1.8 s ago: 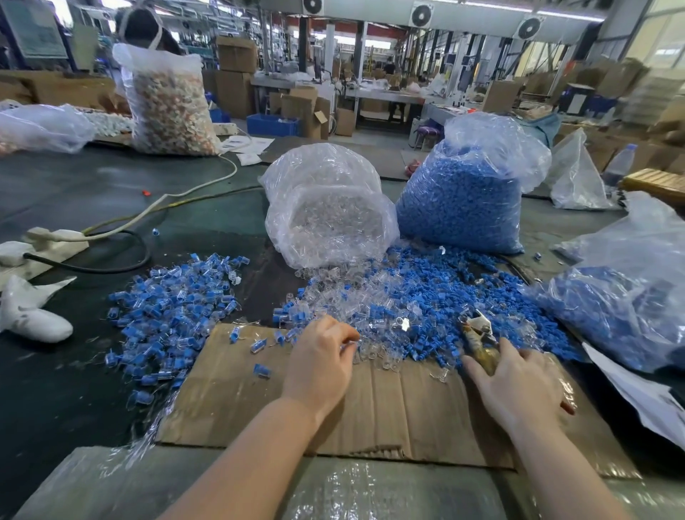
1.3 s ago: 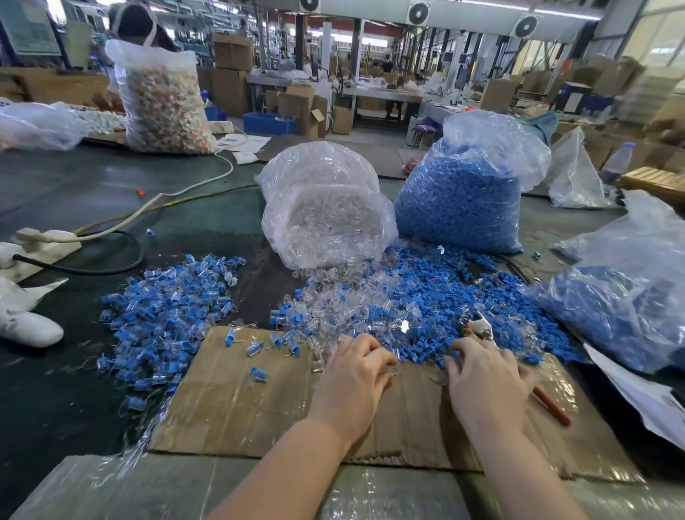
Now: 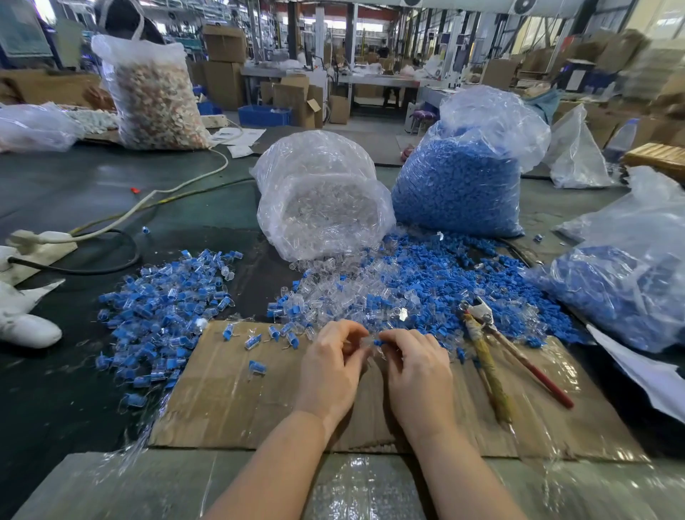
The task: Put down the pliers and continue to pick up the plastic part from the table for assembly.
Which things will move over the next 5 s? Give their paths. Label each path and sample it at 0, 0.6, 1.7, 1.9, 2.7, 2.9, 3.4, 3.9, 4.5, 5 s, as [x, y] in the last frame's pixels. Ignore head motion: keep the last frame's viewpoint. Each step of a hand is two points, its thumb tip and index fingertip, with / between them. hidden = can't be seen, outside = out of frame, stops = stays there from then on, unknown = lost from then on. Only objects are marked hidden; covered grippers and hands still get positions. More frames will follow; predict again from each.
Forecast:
pliers with yellow and red handles: [488, 354] [488, 354] [488, 354] [488, 354] [488, 354] [488, 354] [488, 354] [485, 343] [395, 328] [375, 340]
small blue and clear plastic part: [370, 342] [374, 344] [369, 342] [368, 344] [369, 345] [369, 344] [369, 344] [360, 336] [349, 300] [333, 302]
left hand: [371, 344]/[375, 331] [373, 350]/[378, 333] [360, 339]/[367, 331] [361, 341]/[372, 332] [362, 343]/[375, 336] [363, 341]/[375, 336] [367, 343]/[372, 337] [363, 340]/[370, 333] [344, 303]/[346, 298] [325, 305]/[327, 300]
right hand: [382, 350]/[379, 341] [383, 352]/[377, 342] [377, 350]/[378, 346] [376, 354]/[377, 349] [376, 352]/[367, 338] [373, 351]/[366, 340] [371, 350]/[367, 338] [476, 355]/[509, 338] [396, 338]/[400, 352] [380, 382]/[368, 366]

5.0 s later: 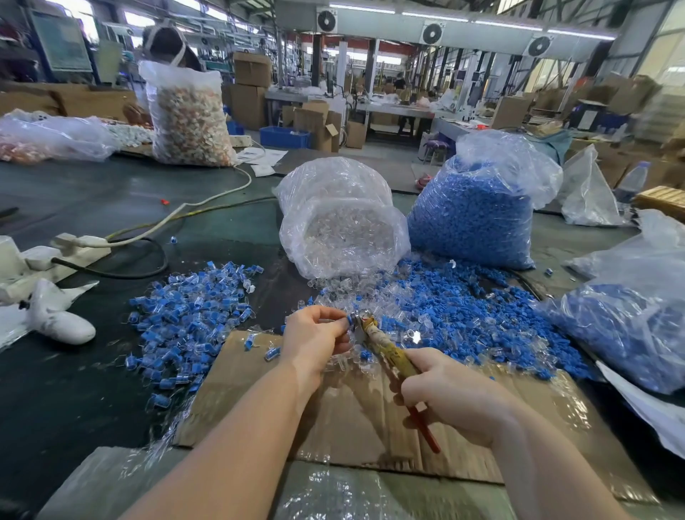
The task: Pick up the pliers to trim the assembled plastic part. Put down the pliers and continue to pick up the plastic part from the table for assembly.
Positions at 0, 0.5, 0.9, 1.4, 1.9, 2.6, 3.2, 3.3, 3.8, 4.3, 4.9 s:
pliers with yellow and red handles: [394, 358] [391, 360] [396, 359] [450, 342] [485, 361] [492, 362] stops
small blue and clear plastic part: [351, 321] [348, 321] [351, 321] [286, 311] hidden hidden hidden hidden hidden hidden hidden
left hand: [343, 323]/[346, 318] [340, 323]/[343, 316] [343, 321]/[344, 313] [277, 305]/[284, 300] [318, 325]/[320, 315] [382, 364]/[381, 340] [379, 369]/[382, 362] [381, 370]/[388, 356] [381, 369]/[391, 351] [373, 363]/[379, 355] [375, 364]/[380, 355]
right hand: [395, 400]/[385, 384] [403, 405]/[383, 387] [406, 397]/[394, 387] [436, 373]/[450, 335] [466, 361]/[501, 344] [436, 351]/[433, 351] [424, 350]/[434, 349] [423, 347]/[435, 350] [432, 347]/[431, 350] [416, 363]/[413, 365] [422, 378]/[416, 360]

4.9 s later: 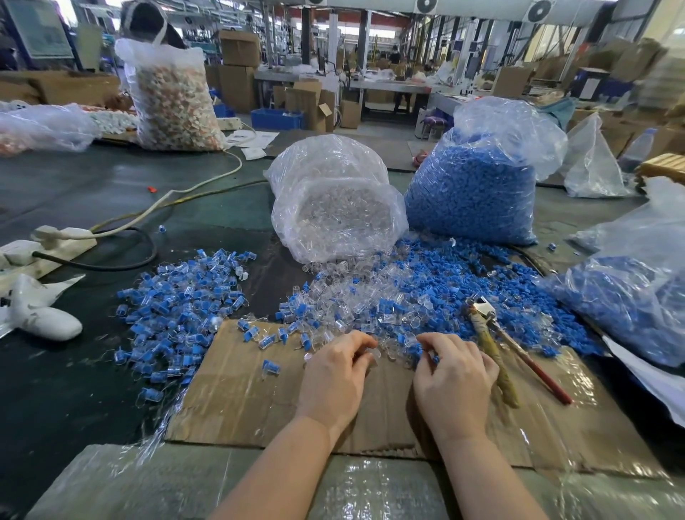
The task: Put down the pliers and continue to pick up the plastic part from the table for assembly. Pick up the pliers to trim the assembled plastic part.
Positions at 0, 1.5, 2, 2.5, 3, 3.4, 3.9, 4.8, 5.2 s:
pliers with yellow and red handles: [496, 347] [496, 347] [496, 347] [496, 347] [496, 347] [496, 347] [496, 347] [494, 345] [483, 314]
small blue and clear plastic part: [374, 352] [374, 350] [378, 352] [383, 354] [380, 355] [380, 356] [380, 356] [376, 346] [373, 315]
left hand: [373, 348]/[378, 339] [369, 348]/[376, 339] [375, 352]/[380, 345] [381, 357]/[387, 352] [377, 355]/[387, 351] [377, 356]/[383, 351] [377, 354]/[383, 350] [377, 349]/[380, 344] [370, 320]/[374, 315]
right hand: [422, 360]/[416, 343] [418, 351]/[421, 349] [393, 357]/[386, 350] [382, 363]/[385, 353] [380, 362]/[382, 357] [379, 367]/[385, 367] [369, 364]/[371, 351] [483, 363]/[516, 344] [474, 320]/[487, 329]

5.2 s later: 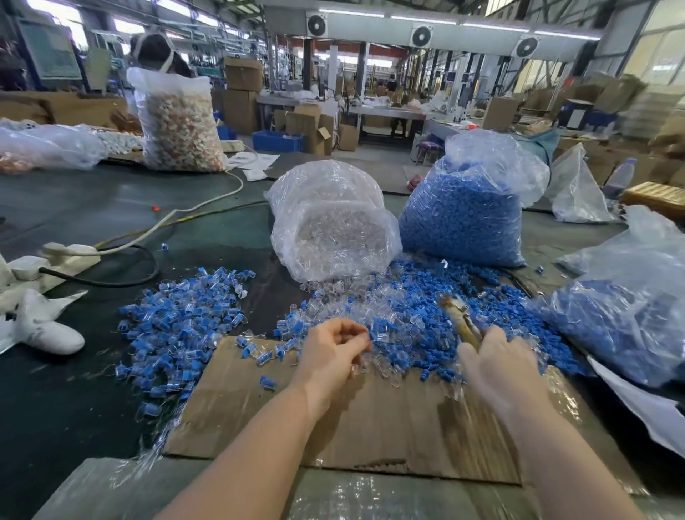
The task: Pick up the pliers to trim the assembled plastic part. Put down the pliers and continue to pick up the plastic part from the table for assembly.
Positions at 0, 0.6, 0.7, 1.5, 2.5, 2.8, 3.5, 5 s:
pliers with yellow and red handles: [469, 332] [387, 349] [386, 349] [382, 353] [379, 360] [381, 362] [437, 335] [485, 354]
small blue and clear plastic part: [367, 333] [346, 319] [345, 319] [340, 318] [342, 323] [343, 324] [291, 314] hidden
left hand: [364, 337]/[368, 333] [339, 323]/[343, 318] [337, 322]/[340, 318] [331, 319]/[334, 316] [333, 326]/[338, 322] [334, 325]/[338, 321] [283, 312]/[290, 310] [365, 360]/[363, 346]
right hand: [463, 339]/[476, 348] [396, 381]/[393, 372] [392, 381]/[389, 373] [393, 392]/[386, 379] [392, 403]/[377, 384] [393, 401]/[386, 389] [428, 372]/[424, 333] [441, 357]/[440, 358]

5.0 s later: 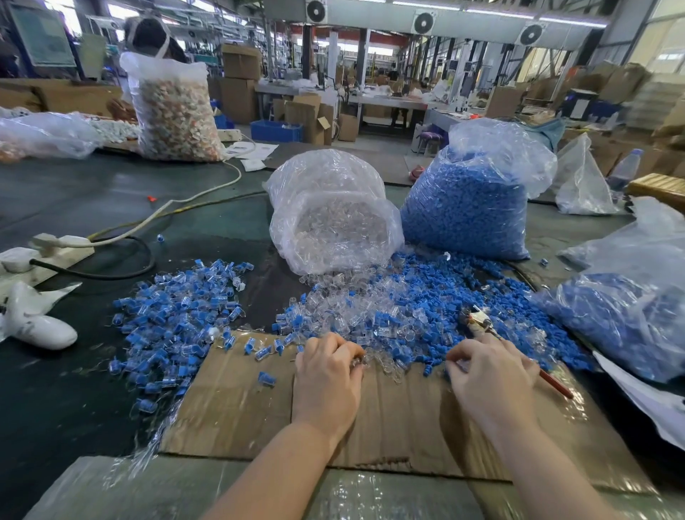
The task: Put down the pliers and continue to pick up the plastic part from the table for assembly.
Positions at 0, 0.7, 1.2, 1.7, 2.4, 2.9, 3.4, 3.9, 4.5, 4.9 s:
left hand: [366, 355]/[364, 341] [364, 356]/[361, 340] [376, 364]/[373, 356] [374, 369]/[376, 360] [377, 366]/[383, 354] [364, 361]/[376, 347] [369, 367]/[375, 358] [368, 364]/[378, 358] [371, 366]/[377, 358] [368, 364]/[373, 358]
right hand: [444, 352]/[443, 353] [405, 355]/[409, 356] [405, 361]/[403, 348] [390, 373]/[391, 364] [382, 376]/[384, 369] [381, 367]/[384, 370] [374, 376]/[384, 382] [365, 374]/[366, 361] [362, 373]/[368, 362] [446, 335]/[470, 321]

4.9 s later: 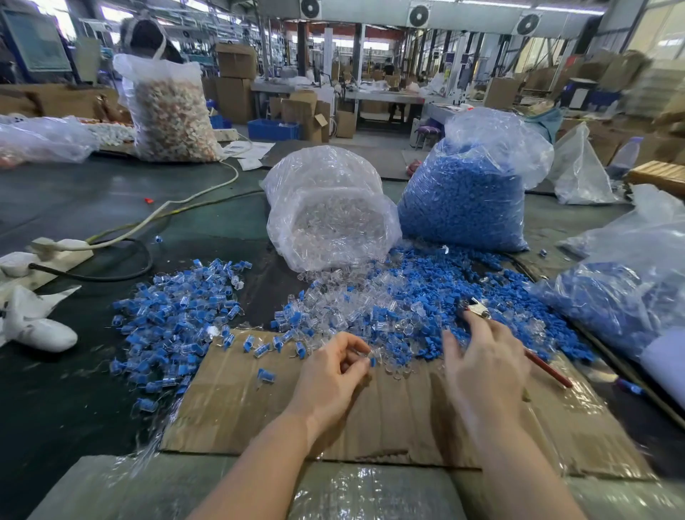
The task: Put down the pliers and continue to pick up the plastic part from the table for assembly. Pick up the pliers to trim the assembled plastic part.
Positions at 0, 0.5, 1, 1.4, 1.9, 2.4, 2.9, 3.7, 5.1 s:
pliers with yellow and red handles: [484, 317] [484, 340] [482, 320] [393, 344] [387, 348] [387, 350] [388, 350] [394, 355] [501, 341]
small blue and clear plastic part: [370, 359] [368, 351] [365, 328] [350, 313] [345, 313] [345, 312] [347, 314] [349, 322] hidden
left hand: [367, 358]/[371, 352] [364, 352]/[368, 347] [361, 328]/[362, 321] [344, 319]/[346, 312] [336, 311]/[340, 309] [336, 311]/[340, 309] [340, 317]/[342, 313] [344, 320]/[346, 315] [367, 344]/[368, 337]
right hand: [444, 328]/[468, 313] [472, 346]/[504, 354] [474, 329]/[479, 345] [393, 358]/[397, 367] [389, 387]/[382, 371] [391, 386]/[389, 376] [400, 390]/[389, 377] [400, 395]/[383, 385] [433, 349]/[436, 344]

